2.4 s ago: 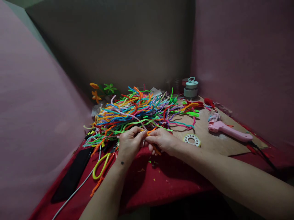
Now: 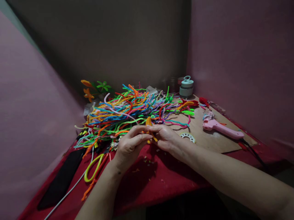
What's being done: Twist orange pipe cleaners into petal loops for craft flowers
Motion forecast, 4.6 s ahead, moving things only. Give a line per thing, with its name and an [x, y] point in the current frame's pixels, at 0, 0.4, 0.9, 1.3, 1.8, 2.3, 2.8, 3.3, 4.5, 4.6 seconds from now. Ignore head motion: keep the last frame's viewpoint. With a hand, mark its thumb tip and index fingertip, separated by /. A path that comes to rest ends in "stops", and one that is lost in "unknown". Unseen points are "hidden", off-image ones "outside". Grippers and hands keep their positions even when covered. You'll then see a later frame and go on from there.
orange pipe cleaner petal: [149, 125] [143, 127] [144, 129] [143, 129] [145, 127] [146, 129] [147, 128] [147, 126] stops
left hand: [149, 140]/[155, 138] [140, 135]/[141, 128] [141, 136]/[143, 136] [141, 136]/[143, 138] [139, 132]/[136, 123] [144, 132]/[141, 133] [145, 135]/[144, 135] [148, 135]/[145, 128] [142, 138]/[141, 129] [141, 138]/[141, 130]
right hand: [146, 129]/[147, 127] [147, 133]/[147, 135] [146, 137]/[146, 138] [147, 136]/[140, 137] [145, 135]/[143, 135] [146, 138]/[141, 137] [144, 134]/[143, 135] [148, 131]/[146, 132] [147, 127]/[149, 124] [147, 127]/[149, 124]

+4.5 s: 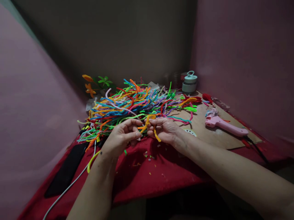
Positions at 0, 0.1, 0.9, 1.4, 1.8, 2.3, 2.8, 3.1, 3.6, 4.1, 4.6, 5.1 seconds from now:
orange pipe cleaner petal: [150, 120] [150, 120] [149, 122] [146, 122] [147, 124] [147, 123] [146, 123] [146, 122] [147, 123] [138, 117] [137, 117] [141, 120]
left hand: [143, 133]/[142, 124] [142, 133]/[142, 125] [148, 128]/[146, 131] [144, 126]/[144, 129] [147, 129]/[145, 131] [146, 128]/[147, 128] [145, 127]/[145, 129] [144, 125]/[144, 127] [146, 127]/[146, 130] [136, 123]/[136, 124] [138, 123]/[137, 124] [145, 128]/[142, 128]
right hand: [148, 122]/[150, 120] [148, 122]/[150, 120] [147, 125]/[147, 122] [145, 124]/[145, 122] [148, 119]/[148, 122] [148, 119]/[148, 120] [148, 121]/[148, 122] [146, 121]/[147, 122] [147, 118]/[150, 120] [141, 132]/[144, 134] [143, 125]/[142, 122] [144, 122]/[144, 122]

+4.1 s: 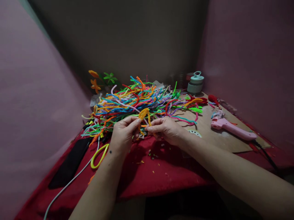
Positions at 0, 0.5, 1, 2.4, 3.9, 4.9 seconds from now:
orange pipe cleaner petal: [144, 114] [144, 114] [147, 118] [146, 117] [151, 123] [147, 123]
left hand: [142, 120]/[142, 121] [144, 121]/[143, 122] [151, 126]/[147, 125] [151, 124]/[149, 121] [155, 128]/[153, 130] [146, 123]/[145, 119]
right hand: [146, 130]/[149, 132] [150, 122]/[148, 120] [150, 120]/[150, 120] [147, 123]/[150, 129] [151, 120]/[154, 124] [148, 124]/[148, 126]

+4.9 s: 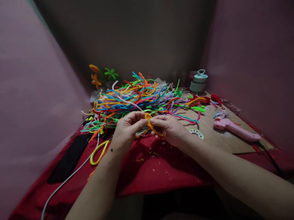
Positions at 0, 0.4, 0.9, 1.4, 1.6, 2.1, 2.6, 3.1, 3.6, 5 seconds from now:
orange pipe cleaner petal: [149, 120] [148, 122] [149, 123] [150, 125] [149, 124] [149, 124] [151, 124] [152, 120] [155, 118] [152, 116]
left hand: [148, 121]/[147, 116] [149, 122]/[148, 120] [149, 120]/[147, 120] [152, 126]/[150, 128] [152, 126]/[150, 130] [150, 123]/[151, 122] [151, 124]/[152, 125] [154, 125]/[152, 125] [148, 127]/[150, 130] [142, 116]/[143, 117]
right hand: [150, 121]/[150, 123] [147, 127]/[149, 131] [149, 128]/[149, 134] [148, 133]/[151, 139] [147, 134]/[152, 141] [148, 132]/[152, 136] [149, 131]/[154, 135] [149, 124]/[153, 128] [153, 121]/[157, 126] [149, 119]/[152, 124]

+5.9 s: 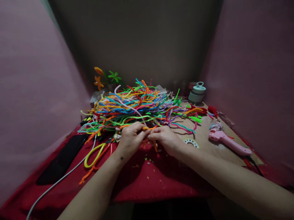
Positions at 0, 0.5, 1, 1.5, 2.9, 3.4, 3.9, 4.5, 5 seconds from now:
orange pipe cleaner petal: [149, 129] [150, 132] [152, 130] [151, 130] [156, 126] [155, 126] [157, 125] [159, 128] [157, 130]
left hand: [149, 130]/[149, 133] [139, 120]/[139, 122] [152, 128]/[150, 130] [152, 132]/[149, 135] [156, 133]/[151, 139] [153, 131]/[148, 137] [156, 134]/[154, 133] [152, 133]/[155, 134] [152, 135]/[152, 138]
right hand: [149, 138]/[149, 141] [150, 138]/[154, 143] [151, 136]/[152, 139] [150, 136]/[152, 140] [153, 128]/[157, 135] [152, 131]/[154, 133] [154, 130]/[153, 131] [153, 131]/[155, 135] [154, 132]/[151, 134]

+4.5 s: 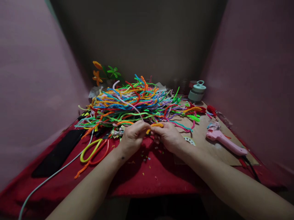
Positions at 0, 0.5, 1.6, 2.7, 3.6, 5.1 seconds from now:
orange pipe cleaner petal: [156, 126] [154, 127] [155, 124] [157, 124] [155, 119] [143, 119]
left hand: [149, 130]/[153, 131] [149, 132]/[149, 136] [144, 123]/[146, 126] [153, 136]/[148, 139] [154, 132]/[152, 127] [148, 126]/[148, 127]
right hand: [150, 129]/[152, 133] [151, 130]/[149, 131] [153, 127]/[151, 128] [152, 129]/[152, 131] [151, 125]/[149, 125] [147, 136]/[146, 139]

